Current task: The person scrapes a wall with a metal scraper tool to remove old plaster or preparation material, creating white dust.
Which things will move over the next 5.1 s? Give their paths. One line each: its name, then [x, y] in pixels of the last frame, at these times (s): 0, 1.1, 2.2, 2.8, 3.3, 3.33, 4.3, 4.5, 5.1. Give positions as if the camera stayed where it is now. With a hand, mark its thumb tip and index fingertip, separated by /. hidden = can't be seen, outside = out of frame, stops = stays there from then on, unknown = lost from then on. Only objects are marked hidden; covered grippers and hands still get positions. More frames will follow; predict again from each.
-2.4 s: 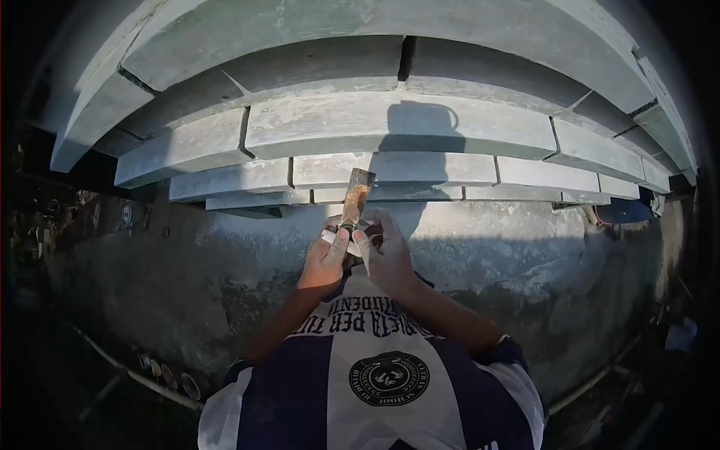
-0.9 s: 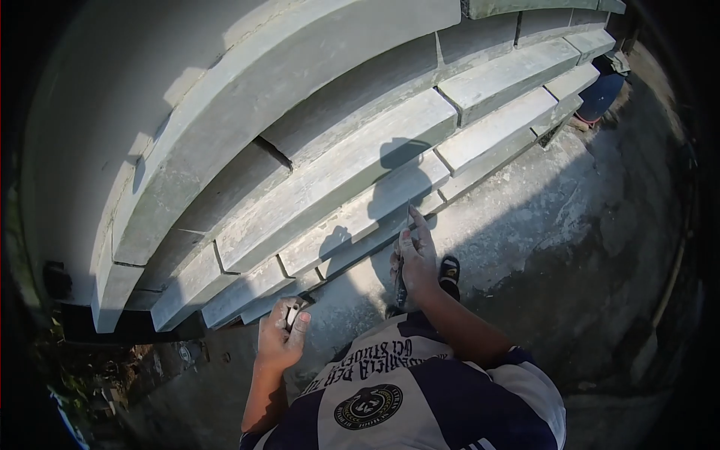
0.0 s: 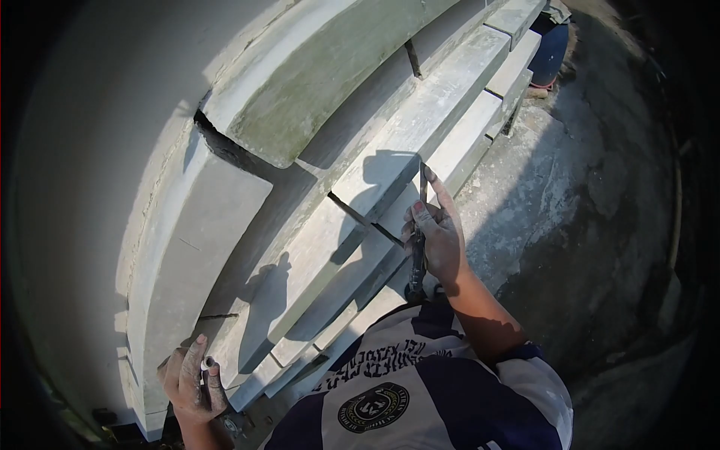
metal scraper with black and yellow handle: [420, 228] [435, 70] [433, 66] [433, 69] [432, 70] [433, 69] [435, 71] [431, 65] [435, 63]
small white roll of sandpaper: [207, 369] [340, 17] [314, 16] stops
left hand: [208, 364]/[197, 336] [328, 29]/outside [305, 31]/outside [306, 30]/outside [310, 31]/outside [309, 31]/outside [302, 34]/outside [303, 33]/outside [307, 35]/outside
right hand: [417, 204]/[426, 174] [432, 49]/[428, 47] [427, 51]/[423, 49] [427, 54]/[422, 55] [425, 56]/[422, 59] [426, 55]/[423, 58] [427, 58]/[425, 52] [426, 52]/[420, 55] [427, 51]/[424, 53]

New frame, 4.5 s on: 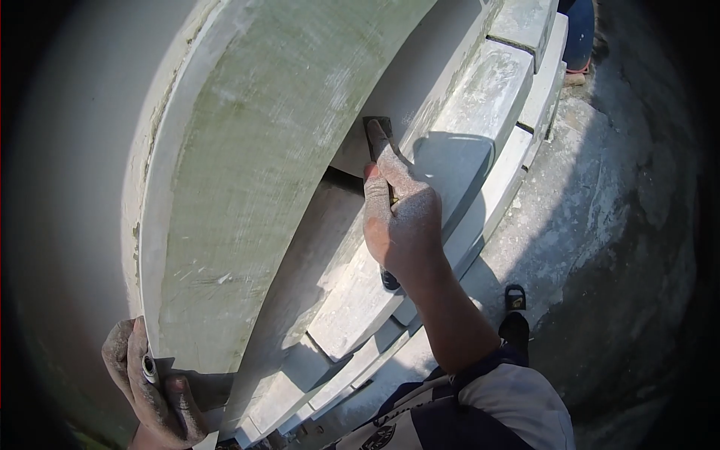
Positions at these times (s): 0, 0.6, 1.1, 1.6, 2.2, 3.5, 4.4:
metal scraper with black and yellow handle: [387, 191] [388, 194] [395, 176] [392, 197] [395, 182] [398, 186] [398, 177]
right hand: [371, 176]/[371, 169] [369, 180]/[371, 172] [378, 159]/[377, 168] [374, 178]/[378, 182] [374, 169]/[375, 163] [380, 178]/[392, 138] [386, 153]/[381, 147]

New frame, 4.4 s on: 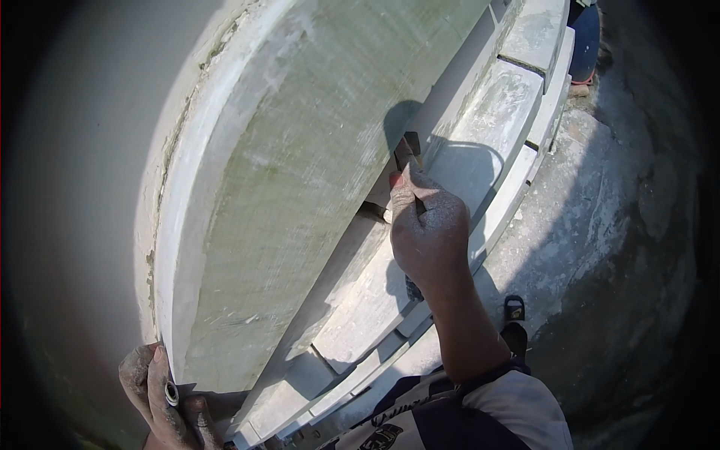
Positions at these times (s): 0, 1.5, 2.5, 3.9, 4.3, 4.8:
metal scraper with black and yellow handle: [415, 205] [403, 221] [377, 293] [391, 196] [386, 214] [382, 213]
small white roll of sandpaper: [171, 393] [173, 381] [358, 318] [373, 187] [371, 213] [367, 216]
left hand: [178, 401]/[146, 351] [188, 389]/[156, 342] [379, 323]/[367, 305] [397, 220]/[387, 205] [404, 241]/[395, 231] [402, 244]/[402, 230]
right hand: [404, 180]/[398, 173] [383, 196]/[387, 184] [380, 277]/[365, 276] [390, 176]/[381, 189] [382, 194]/[373, 208] [375, 190]/[375, 209]

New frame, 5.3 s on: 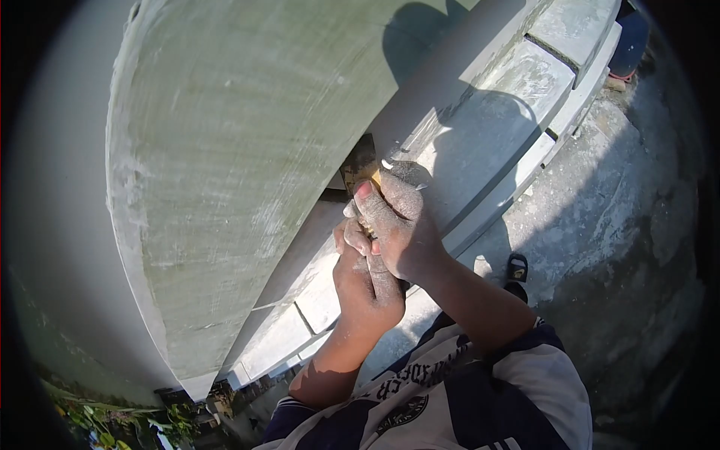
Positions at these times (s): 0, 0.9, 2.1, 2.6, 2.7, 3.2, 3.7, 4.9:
metal scraper with black and yellow handle: [368, 214] [365, 221] [363, 219] [364, 202] [364, 199] [369, 193] stops
small white roll of sandpaper: [350, 210] [350, 218] [351, 236] [351, 216] [351, 212] [355, 211] [354, 210] [350, 196]
left hand: [384, 248]/[384, 227] [377, 256]/[375, 233] [369, 250]/[366, 225] [372, 231]/[377, 210] [372, 226]/[377, 206] [375, 222]/[379, 204] [376, 223]/[382, 201] [380, 226]/[384, 211]
right hand: [358, 187]/[356, 206] [359, 193]/[358, 209] [368, 205]/[354, 229] [363, 181]/[357, 211] [362, 180]/[354, 209] [368, 161]/[359, 192] [365, 168]/[354, 201] [364, 163]/[366, 188]

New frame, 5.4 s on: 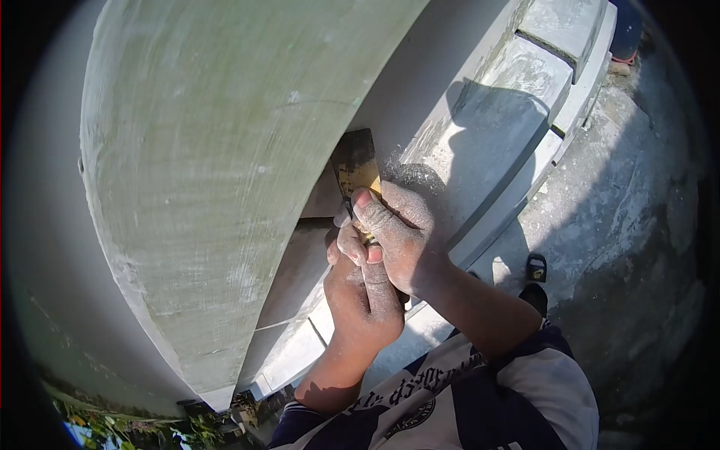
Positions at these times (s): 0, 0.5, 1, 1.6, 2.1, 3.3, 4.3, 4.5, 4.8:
metal scraper with black and yellow handle: [367, 216] [363, 205] [364, 200] [366, 194] [379, 214] [370, 222] [372, 206] [371, 216] [369, 206]
left hand: [374, 250]/[383, 239] [377, 243]/[384, 227] [375, 239]/[388, 233] [380, 230]/[398, 225] [392, 237]/[393, 215] [381, 250]/[390, 236] [384, 230]/[397, 219] [385, 240]/[391, 223] [381, 233]/[386, 212]
right hand: [355, 195]/[356, 221] [352, 188]/[354, 211] [354, 188]/[360, 214] [355, 175]/[360, 196] [361, 184]/[369, 209] [353, 204]/[364, 227] [347, 174]/[356, 204] [342, 179]/[353, 206] [351, 184]/[360, 214]

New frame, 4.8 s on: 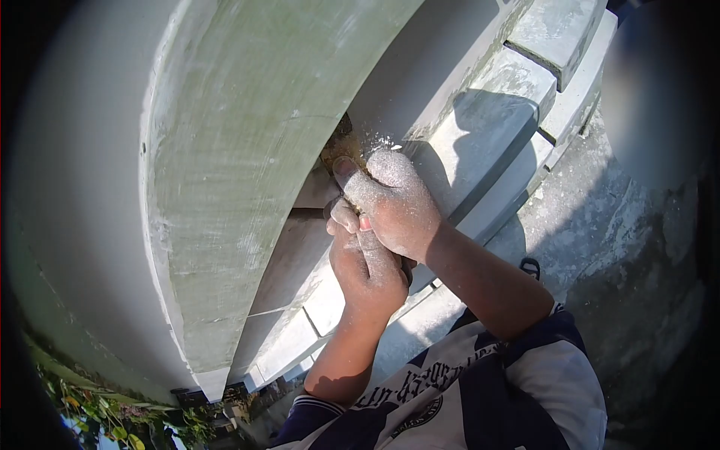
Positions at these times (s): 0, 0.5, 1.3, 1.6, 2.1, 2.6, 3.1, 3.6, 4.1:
metal scraper with black and yellow handle: [358, 199] [352, 210] [374, 199] [370, 199] [351, 192] [362, 192] [332, 255] [317, 259] [323, 232]
left hand: [367, 223]/[374, 205] [363, 234]/[368, 216] [397, 224]/[387, 202] [385, 220]/[383, 199] [379, 224]/[380, 209] [384, 227]/[388, 210] [333, 282]/[333, 257] [315, 286]/[328, 277] [317, 269]/[333, 266]
right hand: [342, 179]/[349, 206] [327, 182]/[341, 208] [342, 178]/[359, 206] [336, 180]/[352, 205] [334, 203]/[347, 207] [336, 186]/[345, 196] [323, 227]/[320, 242] [308, 231]/[309, 237] [313, 205]/[312, 216]

